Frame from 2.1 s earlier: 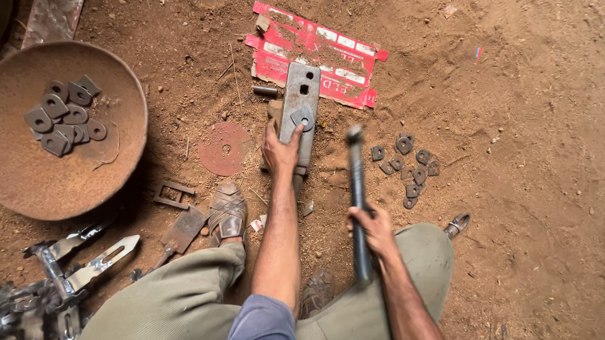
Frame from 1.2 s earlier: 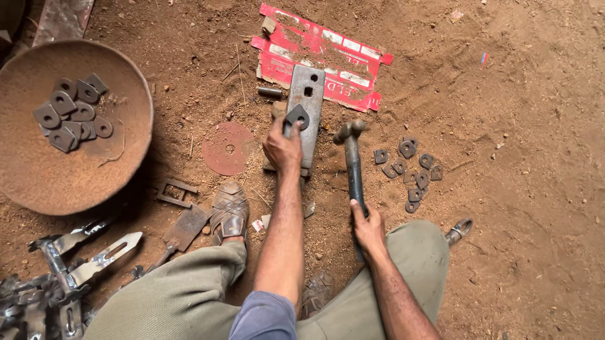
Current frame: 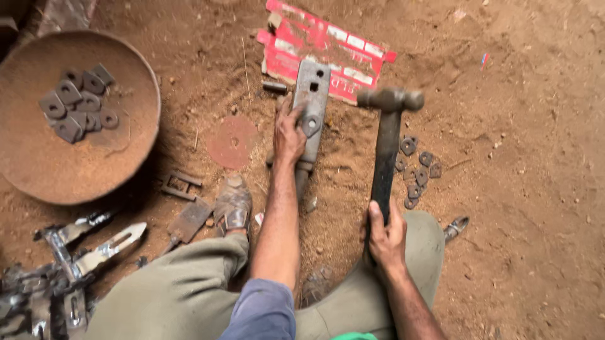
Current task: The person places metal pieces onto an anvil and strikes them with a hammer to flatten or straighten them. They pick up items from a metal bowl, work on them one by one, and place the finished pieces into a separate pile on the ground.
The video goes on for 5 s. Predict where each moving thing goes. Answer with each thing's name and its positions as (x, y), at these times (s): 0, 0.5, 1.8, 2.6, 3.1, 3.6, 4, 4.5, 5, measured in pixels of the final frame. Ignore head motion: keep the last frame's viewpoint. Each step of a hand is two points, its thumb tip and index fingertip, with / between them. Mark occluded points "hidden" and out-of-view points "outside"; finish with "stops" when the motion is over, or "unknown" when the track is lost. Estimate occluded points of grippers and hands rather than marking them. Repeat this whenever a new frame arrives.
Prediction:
ball-peen hammer: (384, 170) (367, 183) (404, 147) (401, 154) (367, 186) (368, 185) (344, 169) (368, 188) (375, 175)
gray metal tab with hole: (310, 124) (303, 112) (308, 119) (310, 119) (309, 123) (307, 125) (304, 122) (306, 127) (309, 127)
left hand: (300, 123)/(305, 104) (313, 123)/(288, 99) (311, 127)/(297, 113) (308, 127)/(301, 112) (306, 128)/(299, 116) (293, 128)/(287, 112) (309, 129)/(288, 111) (312, 138)/(298, 119) (313, 140)/(301, 117)
right hand: (373, 204)/(369, 211) (359, 214)/(357, 223) (373, 196)/(374, 190) (364, 186)/(366, 185) (359, 212)/(360, 219) (362, 218)/(362, 222) (346, 195)/(356, 193) (360, 221)/(360, 224) (360, 210)/(365, 206)

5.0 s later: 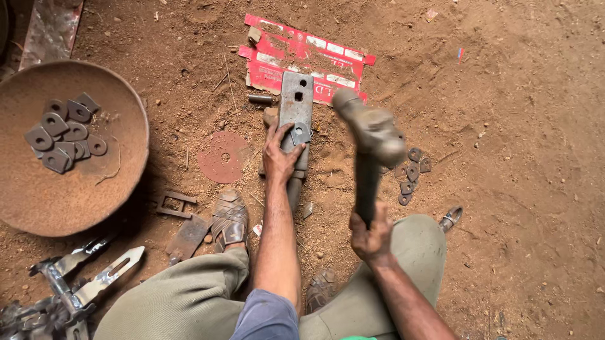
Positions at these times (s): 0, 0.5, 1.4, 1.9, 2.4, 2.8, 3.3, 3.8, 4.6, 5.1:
ball-peen hammer: (368, 178) (354, 176) (338, 171) (333, 178) (325, 172) (331, 181) (331, 198) (325, 206) (346, 187) (349, 156)
gray metal tab with hole: (300, 134) (298, 135) (372, 162) stops
rusty metal tab with hole: (96, 145) (96, 145) (101, 143) (103, 142) (108, 119) (274, 100) (275, 140) (295, 137) (286, 136) (288, 137)
left hand: (304, 148)/(290, 126) (304, 142)/(284, 120) (111, 19)/outside (87, 133)/(86, 133) (100, 107)/(90, 105) (265, 105)/(257, 99) (273, 145)/(267, 140) (303, 151)/(280, 131) (284, 135)/(269, 132) (284, 138)/(265, 131)
right hand: (356, 214)/(361, 210) (350, 206)/(354, 207) (351, 188)/(359, 179) (348, 187)/(362, 181) (337, 182)/(352, 177) (335, 189)/(351, 179) (333, 227)/(343, 205) (321, 224)/(331, 203) (338, 207)/(341, 200) (344, 181)/(343, 183)

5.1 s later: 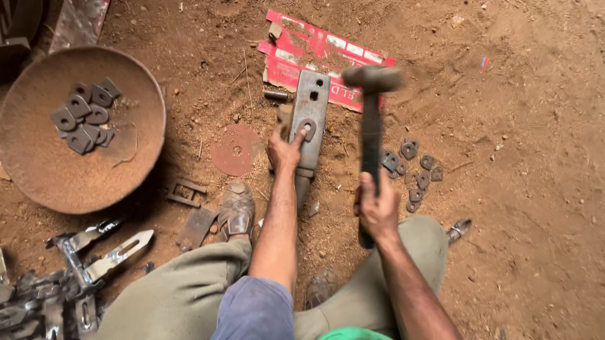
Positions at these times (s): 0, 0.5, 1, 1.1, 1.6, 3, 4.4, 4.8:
ball-peen hammer: (371, 151) (495, 219) (438, 132) (473, 139) (345, 172) (404, 147) (373, 173) (382, 191)
left hand: (303, 130)/(285, 121) (307, 131)/(281, 112) (308, 132)/(290, 120) (309, 129)/(299, 119) (309, 133)/(289, 112) (315, 137)/(298, 114) (304, 126)/(289, 118) (314, 132)/(292, 114)
right hand: (364, 176)/(361, 178) (410, 225)/(406, 194) (409, 184)/(398, 177) (427, 199)/(413, 184) (347, 189)/(349, 192) (395, 188)/(387, 183) (373, 214)/(373, 212) (379, 238)/(373, 237)

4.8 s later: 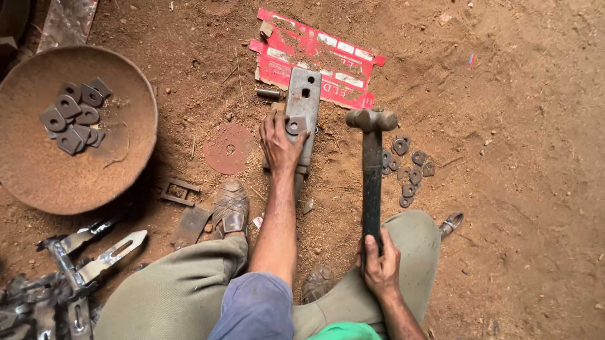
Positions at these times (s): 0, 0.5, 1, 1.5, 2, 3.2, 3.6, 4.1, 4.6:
ball-peen hammer: (372, 189) (376, 159) (342, 151) (426, 151) (330, 154) (334, 199) (343, 172) (320, 139) (320, 157)
rusty metal tab with hole: (296, 126) (299, 123) (303, 123) (307, 128) hidden (373, 131) (388, 165) stops
left hand: (304, 131)/(282, 115) (299, 129)/(274, 121) (300, 125)/(280, 122) (301, 135)/(289, 118) (298, 127)/(281, 120) (353, 145)/(357, 146) (319, 118)/(315, 108) unknown
right hand: (369, 235)/(364, 234) (347, 189)/(355, 176) (333, 163)/(339, 159) (381, 180)/(386, 169) (326, 162)/(336, 159) (336, 220)/(351, 205) (347, 194)/(352, 174) (322, 115)/(329, 112) (327, 148)/(321, 134)

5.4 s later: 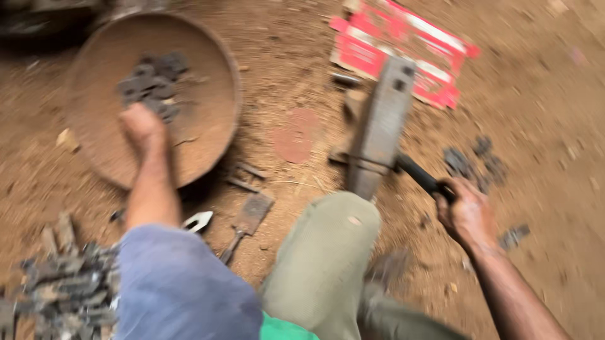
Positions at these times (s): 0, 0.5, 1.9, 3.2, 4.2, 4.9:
ball-peen hammer: (425, 181) (434, 189) (532, 186) (451, 155) (516, 179) (464, 190)
dark metal tab with hole: hidden (375, 112) (368, 137) (371, 127) (368, 131) (370, 122)
left hand: (133, 103)/(142, 111) (371, 117)/(373, 116) (378, 140)/(355, 129) (379, 132)/(355, 122) (378, 136)/(354, 123) (379, 122)/(376, 112)
right hand: (437, 197)/(439, 184) (448, 194)/(455, 203) (472, 182)/(464, 179) (454, 181)/(453, 175) (472, 193)/(472, 186) (465, 200)/(454, 210)

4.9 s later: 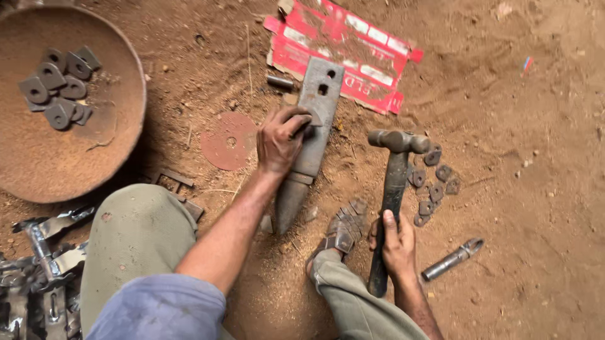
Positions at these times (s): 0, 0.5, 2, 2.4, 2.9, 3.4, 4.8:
ball-peen hammer: (392, 198) (374, 194) (399, 204) (399, 204) (399, 204) (390, 199) (392, 171)
dark metal tab with hole: (310, 121) (306, 121) (359, 138) (344, 135) (319, 128) (307, 124) (313, 128)
left hand: (308, 123)/(304, 113) (295, 116)/(293, 105) (310, 120)/(289, 103) (308, 120)/(289, 107) (298, 119)/(290, 107) (299, 127)/(288, 113) (311, 136)/(276, 106)
right hand: (389, 211)/(381, 220) (370, 209)/(367, 211) (378, 176)/(388, 168) (355, 149)/(361, 136) (326, 141)/(328, 117) (369, 186)/(376, 169) (375, 182)/(375, 182)

